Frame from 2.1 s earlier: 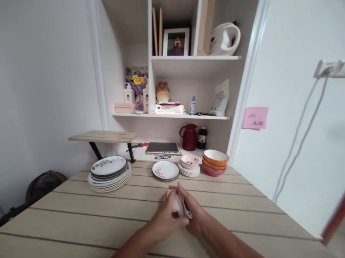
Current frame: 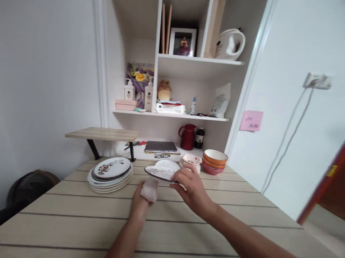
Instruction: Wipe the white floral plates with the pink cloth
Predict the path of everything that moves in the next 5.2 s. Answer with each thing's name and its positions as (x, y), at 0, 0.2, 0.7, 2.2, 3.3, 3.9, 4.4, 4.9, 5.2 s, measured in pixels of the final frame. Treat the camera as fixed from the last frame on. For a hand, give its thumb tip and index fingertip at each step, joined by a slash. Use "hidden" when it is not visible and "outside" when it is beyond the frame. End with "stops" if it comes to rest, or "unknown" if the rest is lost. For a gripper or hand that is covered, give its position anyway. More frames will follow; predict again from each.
white floral plate with dark rim: (161, 173) (176, 193) (173, 205) (176, 198) (177, 194) (172, 202) (174, 201) (175, 198) (174, 203)
pink cloth: (150, 190) (144, 186) (155, 191) (173, 206) (177, 195) (164, 189) (167, 195) (170, 194) (181, 198)
left hand: (153, 187)/(150, 181) (151, 190)/(148, 183) (157, 195)/(155, 185) (155, 202)/(163, 199) (172, 202)/(170, 182) (152, 194)/(162, 181) (163, 202)/(170, 183) (163, 201)/(172, 187) (171, 206)/(185, 196)
right hand: (172, 185)/(174, 186) (186, 204)/(186, 209) (179, 229)/(181, 228) (181, 193)/(179, 189) (186, 189)/(181, 188) (185, 189)/(178, 191) (187, 186)/(178, 189) (189, 184)/(179, 187) (188, 185)/(176, 188)

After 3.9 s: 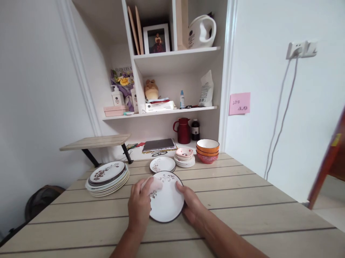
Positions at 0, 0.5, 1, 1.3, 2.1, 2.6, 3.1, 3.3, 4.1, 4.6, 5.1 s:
white floral plate with dark rim: (165, 196) (166, 195) (168, 192) (165, 197) (164, 202) (163, 202) (164, 203) (164, 202) (183, 177) (178, 183) (172, 191)
pink cloth: (155, 186) (159, 191) (162, 189) (170, 191) (159, 183) (167, 186) (163, 188) (166, 190) (163, 194) (162, 188) (171, 195)
left hand: (144, 192)/(152, 178) (156, 198)/(160, 179) (156, 197)/(164, 182) (162, 200)/(174, 189) (155, 190)/(159, 179) (168, 200)/(178, 192) (158, 193)/(166, 181) (160, 196)/(170, 187) (156, 198)/(169, 193) (156, 195)/(166, 185) (170, 204)/(175, 189)
right hand: (175, 182)/(170, 185) (176, 179)/(170, 183) (178, 177)/(170, 181) (176, 178)/(167, 183) (173, 181)/(164, 184) (174, 179)/(163, 183) (174, 179)/(164, 184) (174, 178)/(164, 183) (196, 168)/(188, 168) (190, 170)/(181, 172) (182, 176)/(173, 180)

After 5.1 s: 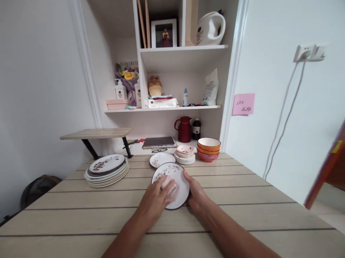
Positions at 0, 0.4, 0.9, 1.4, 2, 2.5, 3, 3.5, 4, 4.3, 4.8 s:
white floral plate with dark rim: (171, 185) (167, 189) (174, 181) (164, 195) (170, 185) (171, 187) (164, 197) (165, 188) (164, 187) (164, 194) (163, 195)
pink cloth: (170, 188) (173, 193) (161, 184) (163, 178) (174, 193) (165, 185) (163, 182) (174, 189) (175, 195) (162, 178) (154, 179)
left hand: (169, 198)/(175, 183) (167, 195)/(175, 187) (155, 188)/(162, 180) (156, 183)/(162, 174) (167, 196)/(174, 188) (162, 193)/(164, 178) (158, 190)/(166, 178) (168, 192)/(176, 183) (173, 201)/(179, 194) (162, 183)/(165, 174) (155, 181)/(156, 174)
right hand: (182, 170)/(173, 175) (179, 172)/(169, 178) (186, 168)/(178, 171) (174, 174)/(164, 180) (183, 170)/(172, 175) (181, 171)/(172, 176) (175, 175)/(164, 181) (179, 172)/(168, 178) (178, 174)/(166, 179) (175, 175)/(165, 180) (175, 176)/(165, 181)

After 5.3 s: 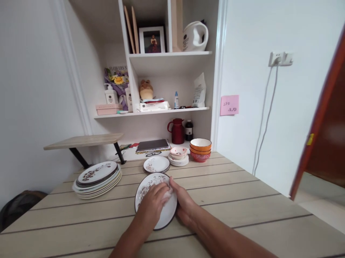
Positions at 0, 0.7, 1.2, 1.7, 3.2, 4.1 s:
white floral plate with dark rim: (156, 200) (163, 190) (156, 201) (163, 191) (160, 193) (158, 195)
pink cloth: (167, 193) (158, 194) (163, 191) (154, 185) (168, 194) (165, 190)
left hand: (166, 197)/(171, 189) (157, 201)/(164, 194) (162, 197)/(166, 188) (154, 193)/(158, 186) (167, 205)/(176, 197) (163, 199)/(169, 189)
right hand: (169, 177)/(159, 186) (176, 173)/(166, 179) (168, 179)/(158, 186) (176, 175)/(167, 178) (172, 175)/(162, 181) (171, 176)/(161, 183)

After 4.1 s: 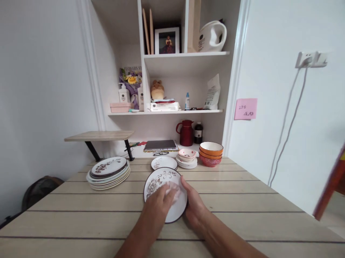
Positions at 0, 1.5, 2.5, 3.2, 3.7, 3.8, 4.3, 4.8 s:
white floral plate with dark rim: (165, 194) (178, 180) (166, 188) (168, 197) (174, 178) (175, 177) (174, 179) (170, 182)
pink cloth: (173, 190) (186, 186) (152, 176) (158, 177) (169, 175) (171, 176) (178, 185) (178, 190)
left hand: (170, 198)/(176, 189) (183, 194)/(189, 188) (159, 178)/(154, 173) (160, 183)/(160, 177) (165, 185)/(171, 179) (170, 189)/(176, 180) (176, 192)/(180, 179) (176, 195)/(184, 193)
right hand: (179, 177)/(168, 183) (193, 170)/(180, 172) (178, 177)/(170, 179) (178, 177)/(170, 186) (186, 174)/(176, 173) (188, 172)/(176, 172) (188, 172)/(174, 173) (184, 172)/(171, 177)

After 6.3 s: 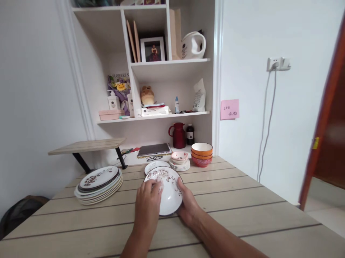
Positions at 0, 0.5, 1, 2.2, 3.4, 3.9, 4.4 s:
white floral plate with dark rim: (164, 191) (170, 181) (159, 203) (169, 187) (159, 200) (170, 185) (156, 209)
pink cloth: (159, 185) (171, 190) (162, 185) (162, 189) (160, 185) (170, 194) (151, 184)
left hand: (159, 189)/(162, 184) (163, 201)/(172, 188) (155, 191)/(162, 182) (157, 196)/(163, 186) (154, 193)/(160, 182) (163, 201)/(171, 194) (147, 192)/(150, 182)
right hand: (177, 178)/(165, 180) (185, 173)/(172, 173) (169, 182)/(159, 187) (180, 177)/(171, 180) (170, 183)/(160, 188) (182, 175)/(173, 178) (166, 187)/(157, 192)

